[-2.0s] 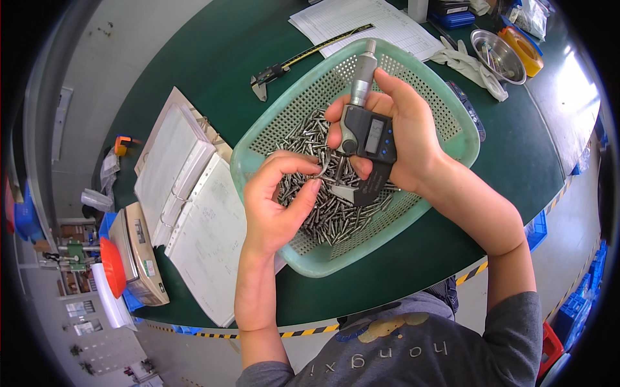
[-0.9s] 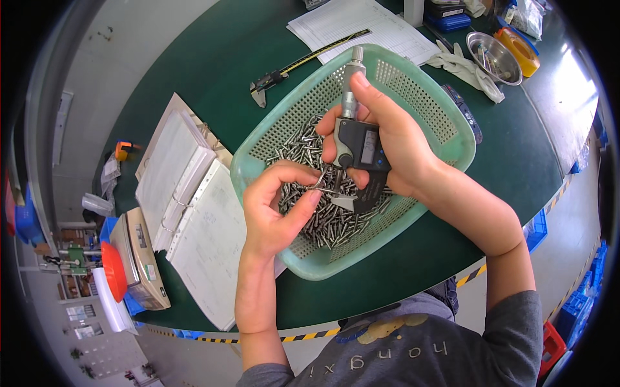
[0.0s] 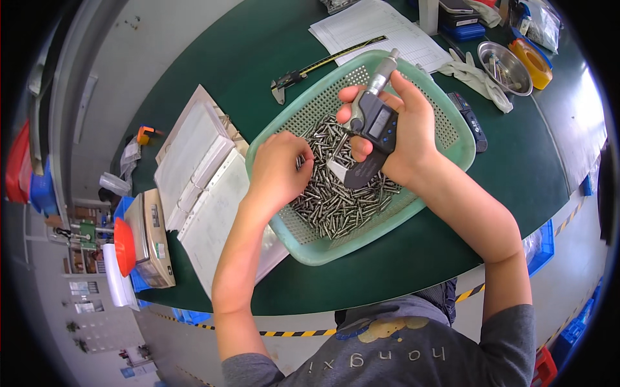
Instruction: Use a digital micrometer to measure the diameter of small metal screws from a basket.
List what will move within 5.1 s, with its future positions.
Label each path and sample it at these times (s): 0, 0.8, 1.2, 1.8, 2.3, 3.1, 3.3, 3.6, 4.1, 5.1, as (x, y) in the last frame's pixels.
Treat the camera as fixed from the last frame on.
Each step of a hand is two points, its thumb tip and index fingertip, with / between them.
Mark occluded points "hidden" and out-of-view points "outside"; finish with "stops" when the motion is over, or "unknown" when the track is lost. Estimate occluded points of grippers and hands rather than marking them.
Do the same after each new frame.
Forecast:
digital micrometer: (373, 121) (369, 137) (370, 138) (364, 144) (369, 135) stops
left hand: (305, 160)/(305, 157) (328, 181)/(324, 164) (324, 179)/(325, 157) (302, 169)/(300, 165) (323, 173)/(321, 166) (318, 165)/(318, 162) (313, 175)/(312, 169) (309, 174)/(307, 173) (320, 167)/(316, 162) (309, 170)/(310, 156)
right hand: (394, 74)/(346, 93) (380, 78)/(337, 114) (377, 72)/(338, 121) (374, 78)/(332, 127) (386, 74)/(338, 116) (370, 72)/(336, 125) (377, 74)/(334, 124) (380, 77)/(337, 124) (381, 79)/(338, 120) (376, 72)/(336, 120)

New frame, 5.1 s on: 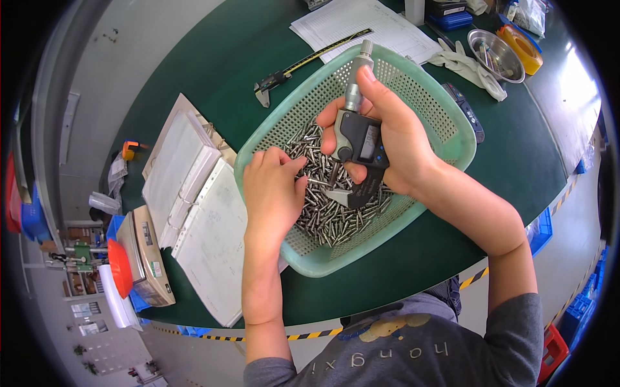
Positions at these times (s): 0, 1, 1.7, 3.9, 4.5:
digital micrometer: (359, 138) (363, 136) (385, 123) (385, 131) (362, 140)
small metal screw: hidden (327, 180) (359, 151) (353, 168) (329, 183)
left hand: (299, 176)/(299, 161) (317, 178)/(317, 170) (349, 154)/(347, 163) (342, 174)/(343, 163) (315, 181)/(317, 171)
right hand: (366, 67)/(325, 123) (376, 65)/(330, 117) (394, 54)/(355, 96) (399, 63)/(348, 105) (378, 69)/(329, 120)

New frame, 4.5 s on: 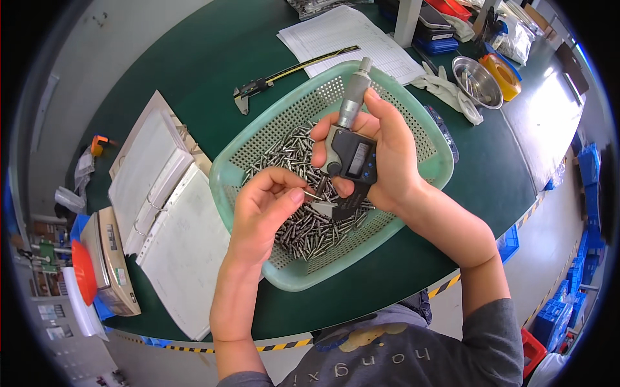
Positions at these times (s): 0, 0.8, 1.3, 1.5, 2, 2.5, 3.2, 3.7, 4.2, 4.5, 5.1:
left hand: (299, 193)/(299, 183) (297, 187)/(300, 180) (274, 198)/(275, 189) (275, 198)/(274, 190) (302, 212)/(299, 200) (305, 214)/(301, 201) (308, 211)/(304, 201) (307, 212)/(305, 203) (278, 188)/(275, 177) (279, 197)/(275, 187) (306, 201)/(291, 189)
right hand: (374, 88)/(319, 133) (363, 88)/(318, 141) (370, 90)/(316, 134) (367, 90)/(316, 135) (361, 97)/(313, 144) (349, 95)/(314, 150) (354, 92)/(308, 145) (352, 91)/(310, 149) (362, 94)/(312, 139) (359, 95)/(310, 143) (371, 91)/(316, 131)

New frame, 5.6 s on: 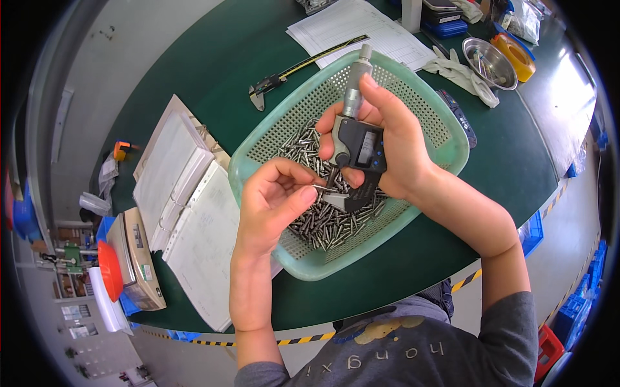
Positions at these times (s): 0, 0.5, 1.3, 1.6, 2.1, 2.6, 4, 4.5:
small metal screw: hidden hidden hidden hidden hidden (309, 177) (330, 184) hidden
left hand: (316, 192)/(306, 179) (312, 189)/(309, 176) (290, 179)/(288, 171) (300, 192)/(301, 173) (302, 191)/(301, 177) (303, 182)/(297, 175) (316, 184)/(314, 172) (283, 181)/(276, 164)

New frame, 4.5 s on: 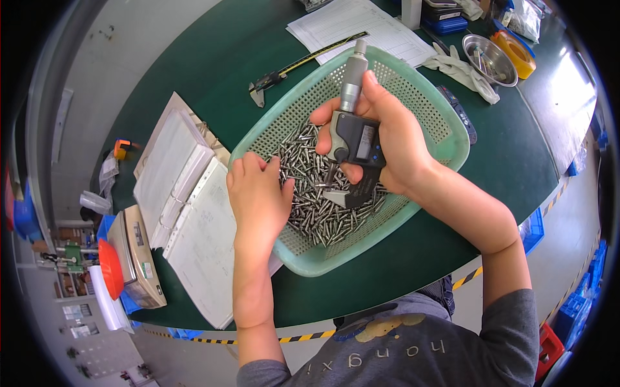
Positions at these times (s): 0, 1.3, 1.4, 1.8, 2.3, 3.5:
left hand: (284, 177)/(277, 160) (312, 176)/(309, 166) (312, 177)/(309, 167) (314, 180)/(312, 168) (315, 183)/(312, 170) (295, 180)/(292, 176)

